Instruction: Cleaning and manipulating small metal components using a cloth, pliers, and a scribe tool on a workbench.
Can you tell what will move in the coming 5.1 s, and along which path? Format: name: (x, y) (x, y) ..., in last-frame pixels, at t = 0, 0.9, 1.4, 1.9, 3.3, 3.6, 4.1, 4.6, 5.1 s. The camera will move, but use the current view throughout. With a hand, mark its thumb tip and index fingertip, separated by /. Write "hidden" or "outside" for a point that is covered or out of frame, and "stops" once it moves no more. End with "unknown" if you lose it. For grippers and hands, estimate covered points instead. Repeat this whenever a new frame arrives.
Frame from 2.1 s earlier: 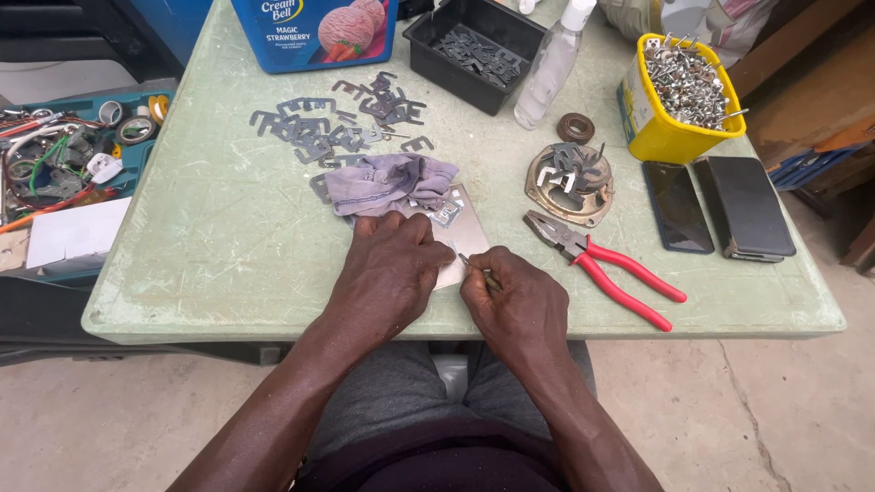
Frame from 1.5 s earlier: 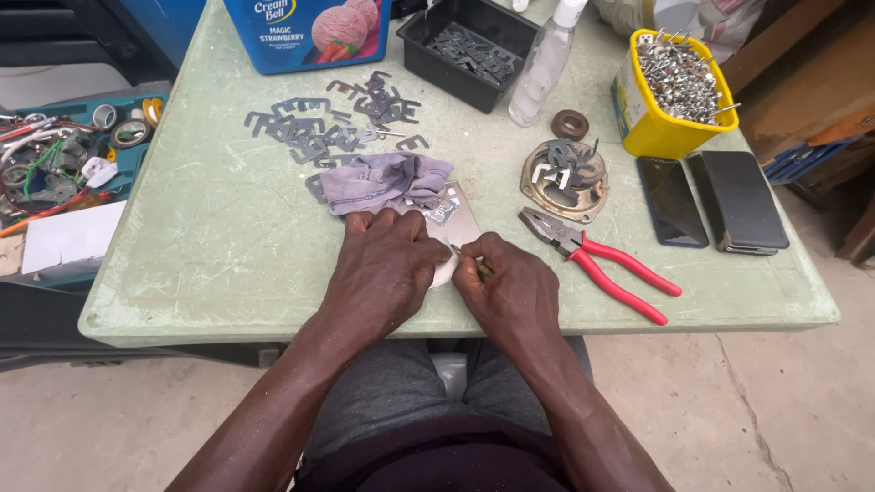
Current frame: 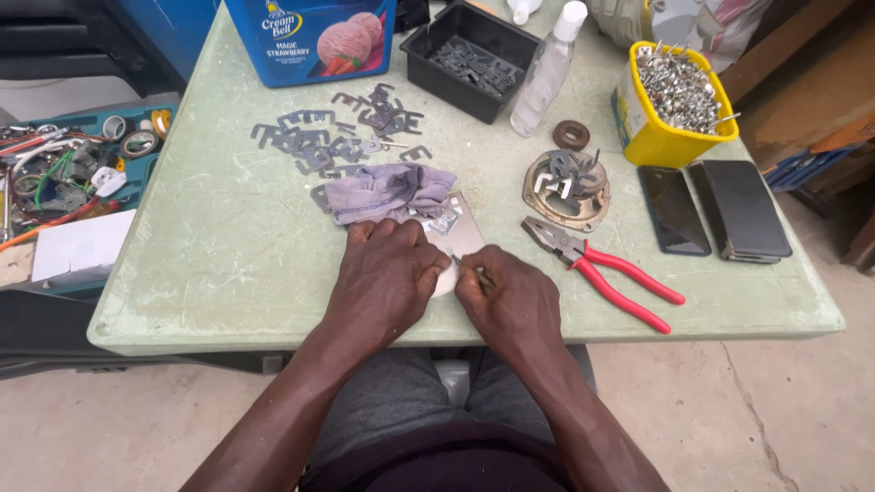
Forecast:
thin metal scribe tool: (474, 272) (473, 271) (474, 274) (468, 265) (468, 259) (470, 264) (469, 266) (497, 254) (504, 254)
left hand: (439, 269)/(436, 278) (438, 265)/(434, 275) (438, 269)/(436, 276) (438, 266)/(437, 275) (440, 264)/(439, 271) (439, 267)/(438, 273) (438, 268)/(437, 272) (432, 262)/(444, 249) (428, 274)/(428, 261)
right hand: (470, 270)/(464, 267) (469, 272)/(464, 270) (471, 276)/(464, 275) (466, 263)/(461, 264) (461, 257)/(458, 256) (466, 261)/(460, 262) (463, 265)/(461, 264) (494, 249)/(491, 238) (500, 248)/(499, 238)

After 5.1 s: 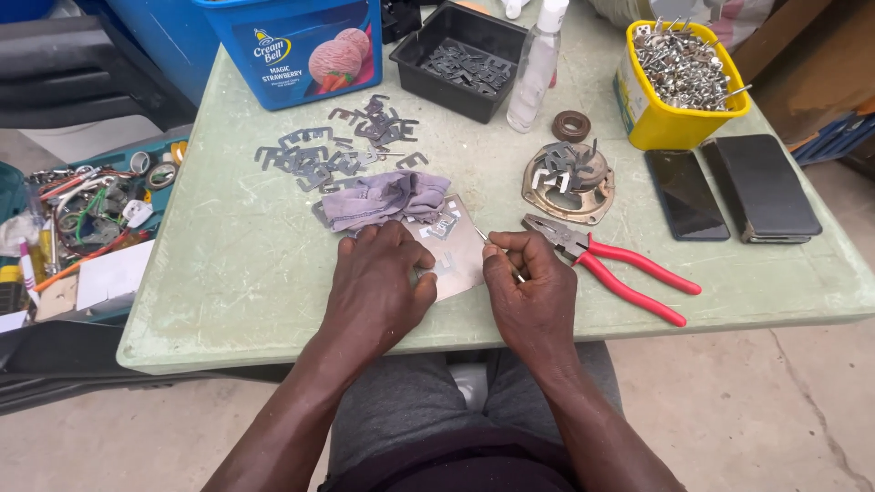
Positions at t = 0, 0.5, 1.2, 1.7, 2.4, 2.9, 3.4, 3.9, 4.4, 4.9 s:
thin metal scribe tool: (500, 256) (503, 254) (517, 250) (517, 252) (473, 266) (447, 216) (481, 259) (470, 286) (460, 285) (459, 284)
flat silver metal plate: (444, 251) (444, 251) (450, 249) (431, 259) stops
left hand: (427, 281)/(428, 268) (427, 269)/(441, 255) (438, 270)/(451, 265) (403, 252)/(411, 252) (415, 266)/(419, 264) (416, 277)/(413, 286) (425, 278)/(425, 270) (423, 276)/(426, 276) (424, 274)/(420, 280) (427, 272)/(421, 284)
right hand: (496, 250)/(494, 239) (497, 250)/(496, 238) (515, 246)/(512, 233) (514, 246)/(512, 235) (467, 265)/(463, 228) (452, 225)/(442, 197) (474, 256)/(468, 248) (465, 284)/(462, 271) (454, 282)/(451, 273) (453, 283)/(453, 277)

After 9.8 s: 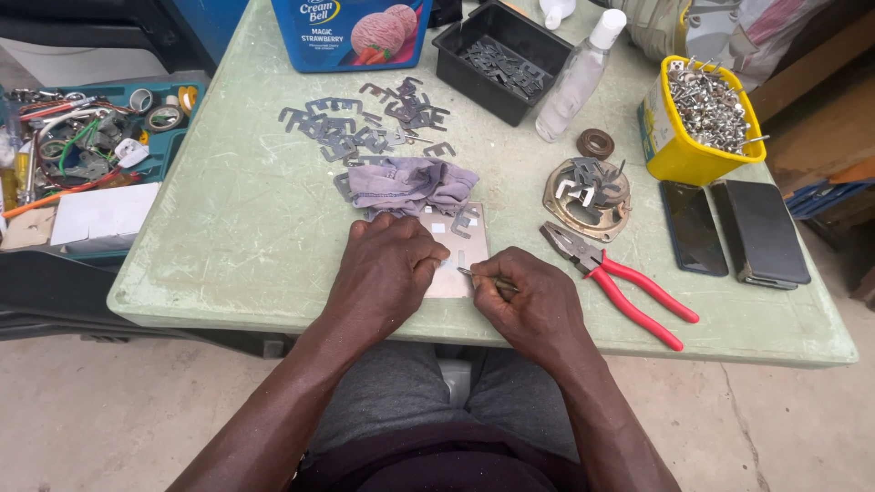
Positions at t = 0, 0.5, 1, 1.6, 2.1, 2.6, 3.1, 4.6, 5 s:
thin metal scribe tool: (487, 279) (488, 270) (490, 268) (488, 272) (489, 269) (474, 271) (471, 283) (464, 278) (465, 276)
left hand: (434, 261)/(441, 264) (433, 262)/(442, 266) (433, 261)/(441, 265) (433, 262)/(441, 263) (432, 263)/(441, 265) (430, 258)/(448, 234) (430, 259)/(451, 232) (430, 261)/(433, 262) (428, 262)/(432, 268)
right hand: (480, 274)/(472, 271) (479, 269)/(468, 265) (482, 270)/(472, 264) (480, 277)/(471, 267) (478, 277)/(471, 268) (463, 273)/(455, 266) (464, 281)/(460, 278) (456, 279)/(455, 273) (458, 276)/(456, 270)

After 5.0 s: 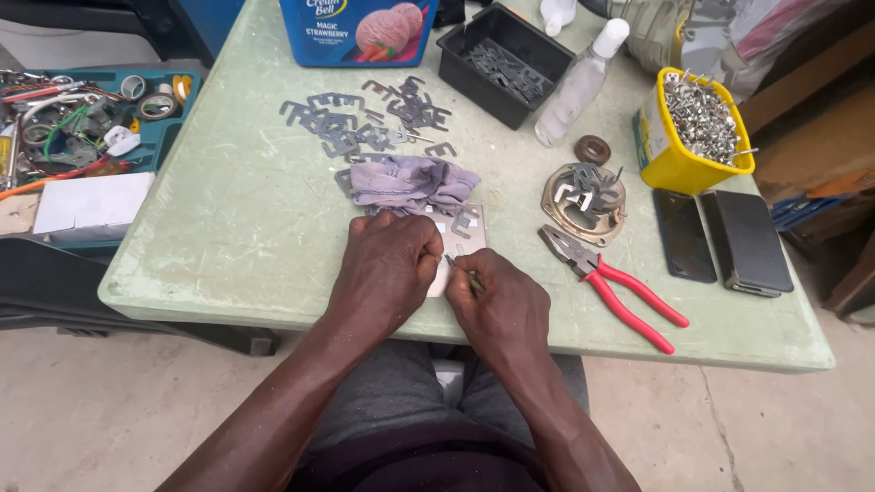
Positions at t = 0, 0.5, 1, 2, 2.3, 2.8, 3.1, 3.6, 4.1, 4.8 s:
thin metal scribe tool: (465, 273) (465, 273) (469, 277) (465, 266) (466, 266) (472, 275) (469, 270) (475, 276) (478, 278) (487, 280)
left hand: (429, 258)/(433, 264) (429, 256)/(434, 260) (428, 256)/(433, 260) (431, 254)/(433, 260) (430, 256)/(433, 264) (428, 255)/(430, 261) (428, 255)/(434, 261) (426, 254)/(431, 262) (439, 255)/(431, 259) (448, 260)/(444, 255)
right hand: (458, 273)/(456, 267) (457, 272)/(455, 266) (462, 275)/(459, 274) (459, 263)/(455, 260) (461, 264)/(456, 262) (466, 274)/(463, 270) (465, 269)/(460, 267) (471, 276)/(468, 272) (473, 274)/(470, 271) (484, 273)/(478, 266)

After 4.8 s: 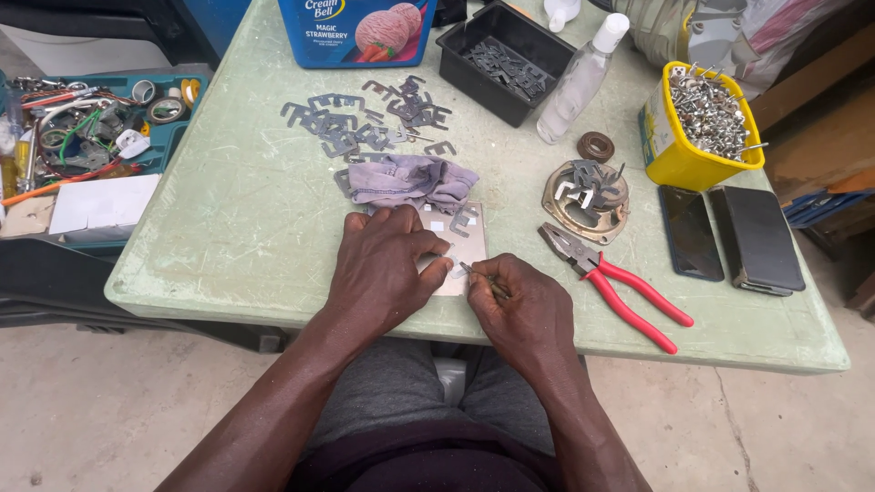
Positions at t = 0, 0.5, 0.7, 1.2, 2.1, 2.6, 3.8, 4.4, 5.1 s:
left hand: (445, 260)/(441, 256) (446, 263)/(442, 264) (447, 262)/(442, 264) (447, 261)/(443, 262) (438, 259)/(439, 265) (439, 258)/(437, 267) (424, 255)/(441, 259) stops
right hand: (481, 274)/(475, 267) (474, 265)/(466, 263) (478, 268)/(469, 266) (476, 273)/(469, 270) (481, 274)/(470, 269) (471, 265)/(461, 261) (464, 274)/(457, 271) (467, 286)/(458, 282) (463, 279)/(454, 276)

